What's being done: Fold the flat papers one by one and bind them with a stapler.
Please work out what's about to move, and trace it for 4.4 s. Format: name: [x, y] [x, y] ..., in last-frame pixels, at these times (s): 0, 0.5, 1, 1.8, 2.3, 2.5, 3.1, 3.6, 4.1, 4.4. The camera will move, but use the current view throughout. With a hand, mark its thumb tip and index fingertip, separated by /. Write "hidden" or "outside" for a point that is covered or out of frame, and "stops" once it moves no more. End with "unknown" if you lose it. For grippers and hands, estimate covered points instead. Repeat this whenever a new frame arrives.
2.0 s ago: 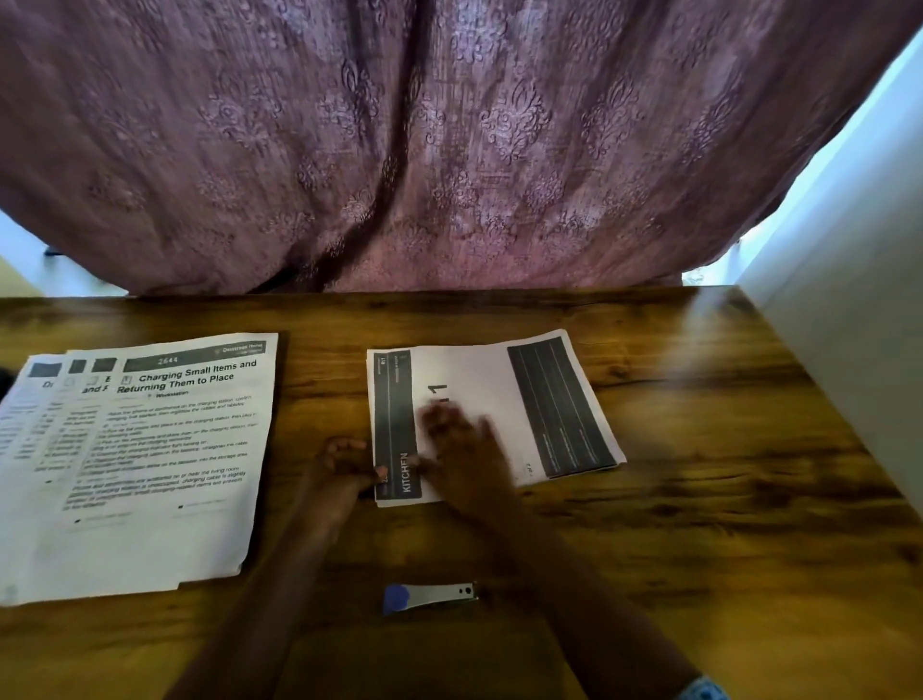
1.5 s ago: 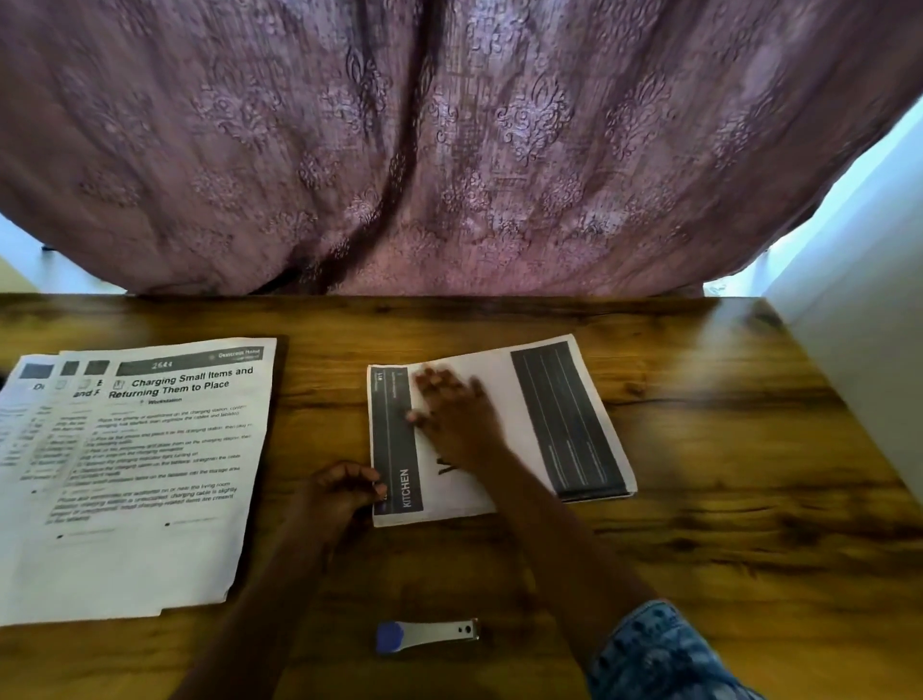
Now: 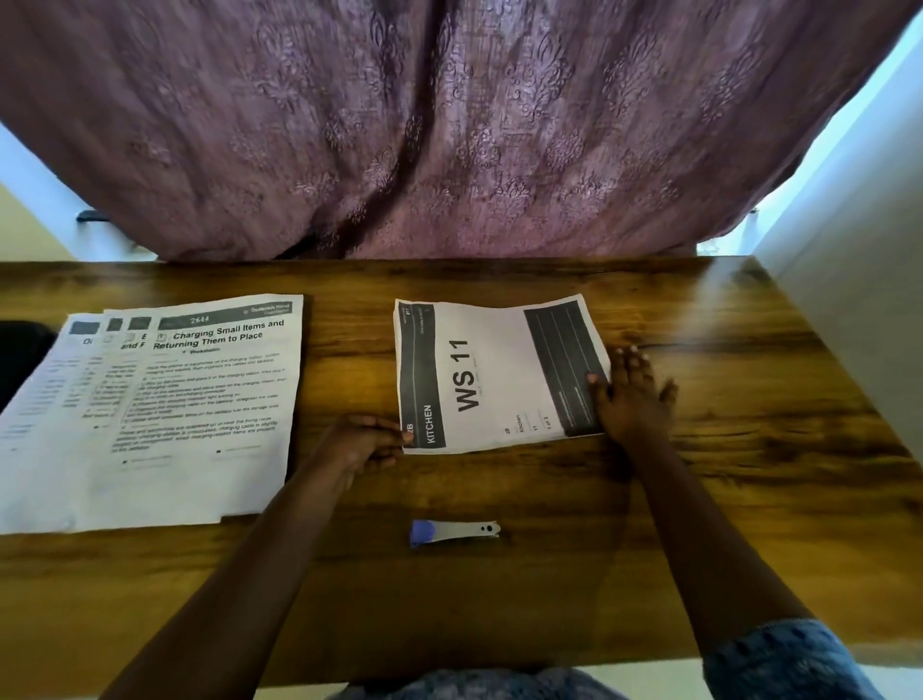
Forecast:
WS 11 Kitchen paper packet: [503, 374] [510, 378] [498, 384] [490, 390] stops
blue and silver stapler: [454, 531] [441, 527] [466, 478] [460, 509] [468, 505] [470, 496] [452, 493] [450, 482] [453, 503] [455, 517]
left hand: [412, 436]/[405, 430] [411, 442]/[403, 432] [411, 462]/[403, 454] [413, 473]/[403, 465] [410, 470]/[402, 462] [411, 470]/[401, 461] [413, 478]/[406, 472] stops
right hand: [590, 376]/[620, 348] [429, 546]/[433, 509] [456, 496]/[466, 477] [443, 499]/[461, 477] [467, 475]/[459, 473] [439, 495]/[462, 479] [438, 498]/[452, 472] [433, 473]/[456, 439] [421, 454]/[457, 412] [387, 397]/[410, 348]

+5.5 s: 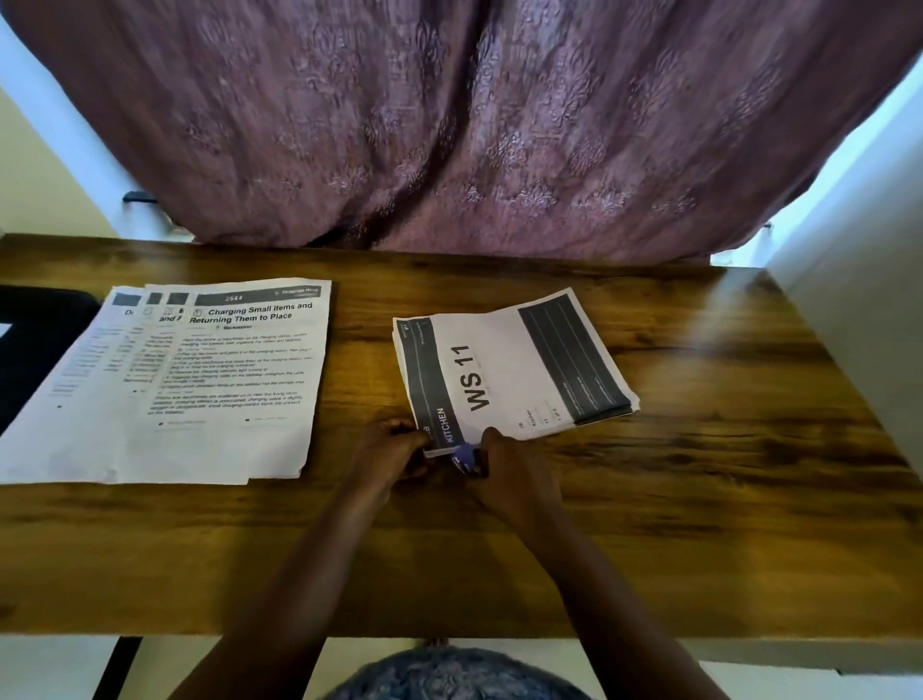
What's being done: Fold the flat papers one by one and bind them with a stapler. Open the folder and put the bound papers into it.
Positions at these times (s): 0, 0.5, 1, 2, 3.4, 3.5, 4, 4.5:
WS 11 Kitchen paper packet: [511, 372] [561, 349] [642, 352] [336, 342] [265, 370] stops
blue and silver stapler: [470, 460] [742, 368] [883, 386] hidden hidden hidden hidden hidden
black zippered folder: [29, 335] [29, 335] [29, 335] [29, 335] [29, 335] [29, 335] outside outside
left hand: [429, 432]/[428, 429] [517, 404]/[489, 380] [587, 401]/[559, 375] [259, 330]/[257, 316] [23, 342]/outside outside outside outside
right hand: [462, 472]/[479, 446] [696, 379]/[715, 382] [837, 406]/[857, 395] [386, 293]/[398, 285] [151, 320]/[195, 255] [66, 324]/[101, 266] [11, 312]/[64, 282] outside/[25, 201]

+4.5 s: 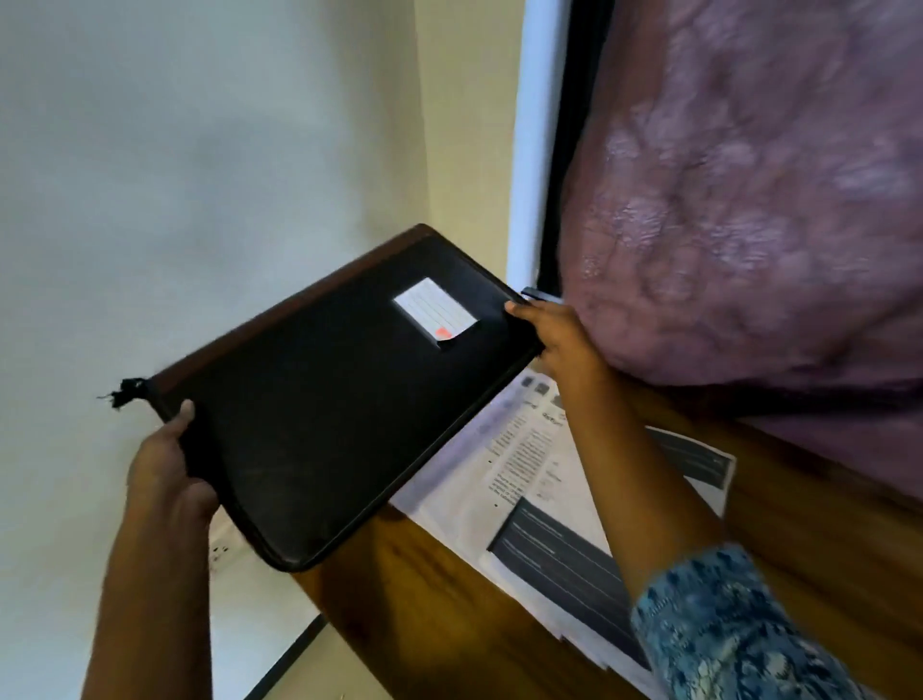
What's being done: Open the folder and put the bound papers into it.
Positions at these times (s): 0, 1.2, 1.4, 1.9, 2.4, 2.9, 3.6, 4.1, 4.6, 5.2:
black zippered folder: [346, 393] outside outside outside outside outside outside outside outside outside
left hand: [208, 398]/[222, 397] outside outside outside outside outside outside outside outside/[883, 579] [907, 666]/[854, 569]
right hand: [499, 307]/[504, 310] outside outside outside outside outside outside outside outside [799, 518]/[777, 510]

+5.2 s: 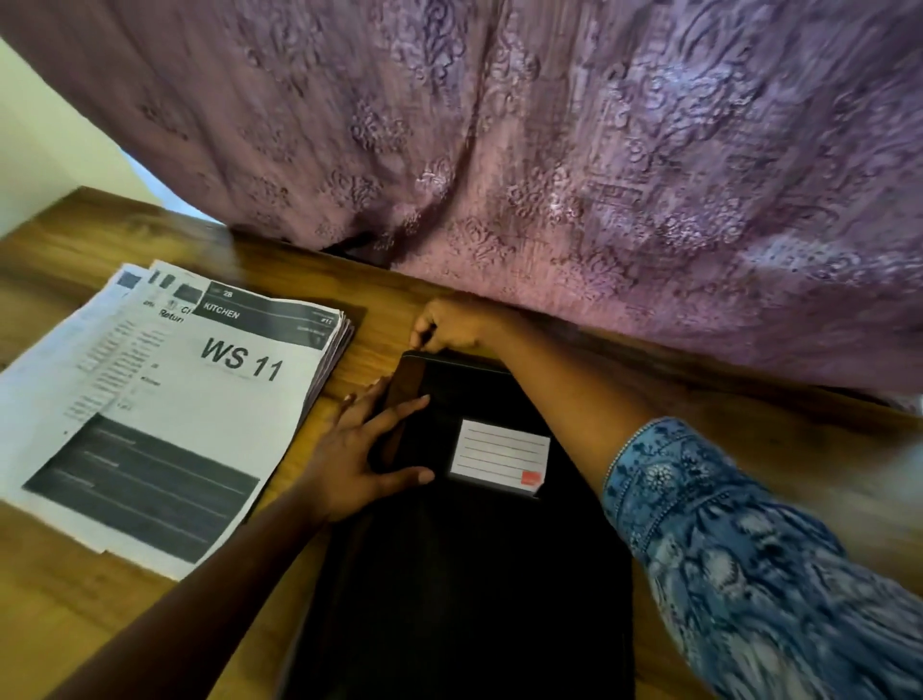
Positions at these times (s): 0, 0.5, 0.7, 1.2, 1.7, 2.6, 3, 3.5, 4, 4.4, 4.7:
black zippered folder: [476, 541] [479, 583] [477, 590] [583, 648] outside [426, 534] stops
Dishwasher Loading paper packet: [61, 354] [61, 354] [61, 354] [61, 354] [61, 354] [61, 354] [61, 354] [61, 354] [39, 360] [29, 348] outside
left hand: [426, 471]/[422, 393] [407, 467]/[400, 418] [371, 521]/[361, 473] [497, 592]/[509, 540] [149, 596]/[214, 449] [496, 597]/[490, 478] [475, 538]/[468, 455] [36, 395]/[24, 373] [48, 340]/[42, 359] [56, 318]/[71, 309] outside
right hand: [426, 355]/[411, 352] [612, 484]/[640, 442] [617, 605]/[627, 577] [840, 677]/[809, 552] [274, 693]/[244, 582] [533, 539]/[563, 471] [567, 520]/[625, 468] [172, 429]/[189, 375] [123, 407]/[188, 361] [126, 407]/[187, 361] [116, 407]/[181, 356]

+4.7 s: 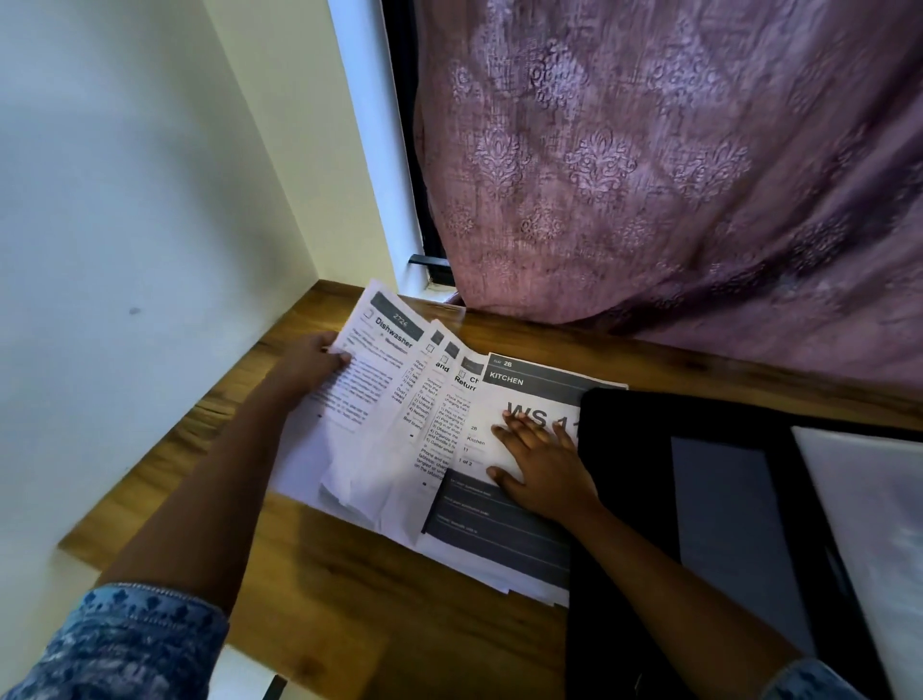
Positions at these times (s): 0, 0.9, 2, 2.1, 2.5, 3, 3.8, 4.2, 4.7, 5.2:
Dishwasher Loading paper packet: [346, 397] [496, 331] outside outside outside outside outside outside outside outside
clear plastic folder sleeve: [873, 548] [873, 548] [873, 548] [873, 548] [873, 548] [873, 548] [873, 548] [829, 637] [827, 638] [819, 635]
left hand: [347, 362]/[353, 352] [444, 268]/[435, 257] [894, 523]/[893, 487] outside/[913, 469] outside [879, 497]/[809, 438] [829, 460]/[812, 461] [832, 476]/[801, 462] [827, 454]/[810, 456] [848, 453]/[826, 452]
right hand: [487, 465]/[495, 420] [587, 356]/[573, 335] outside outside outside outside outside outside outside outside

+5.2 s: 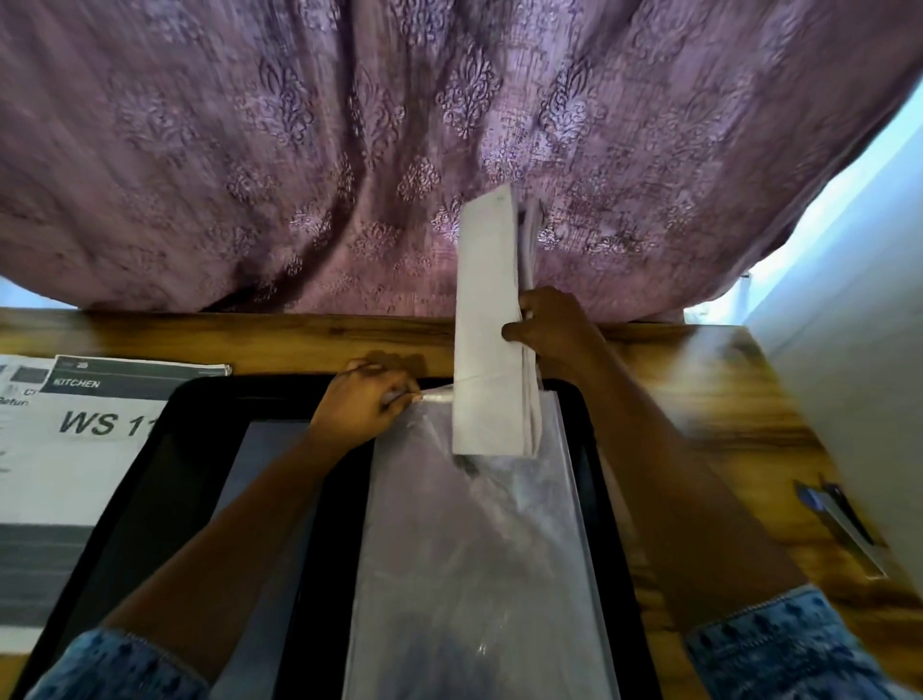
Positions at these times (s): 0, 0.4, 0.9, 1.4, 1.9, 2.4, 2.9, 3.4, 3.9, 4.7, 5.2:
Dishwasher Loading paper packet: [495, 329] [475, 365] [459, 364] [465, 376] [470, 382] [470, 396] [472, 463] [471, 512] [478, 563] [454, 566] [199, 585]
clear plastic folder sleeve: [479, 546] [482, 543] [489, 542] [489, 542] [489, 542] [489, 542] [489, 542] [489, 542] [489, 542] [463, 521] [244, 530]
left hand: [416, 392]/[415, 394] [408, 390]/[407, 374] [398, 387]/[392, 333] [382, 367]/[378, 351] [399, 391]/[384, 377] [401, 386]/[383, 375] [400, 390]/[379, 378] [380, 422]/[368, 379] [380, 424]/[368, 382] [385, 459]/[406, 447] [158, 495]/[167, 470]
right hand: [500, 333]/[506, 317] [453, 345]/[480, 318] [516, 361]/[499, 355] [505, 330]/[494, 317] [448, 309]/[454, 289] [454, 302]/[452, 297] [454, 351]/[449, 347] [446, 378]/[438, 372] [439, 381]/[449, 402] [565, 398]/[500, 476] [304, 490]/[279, 468]

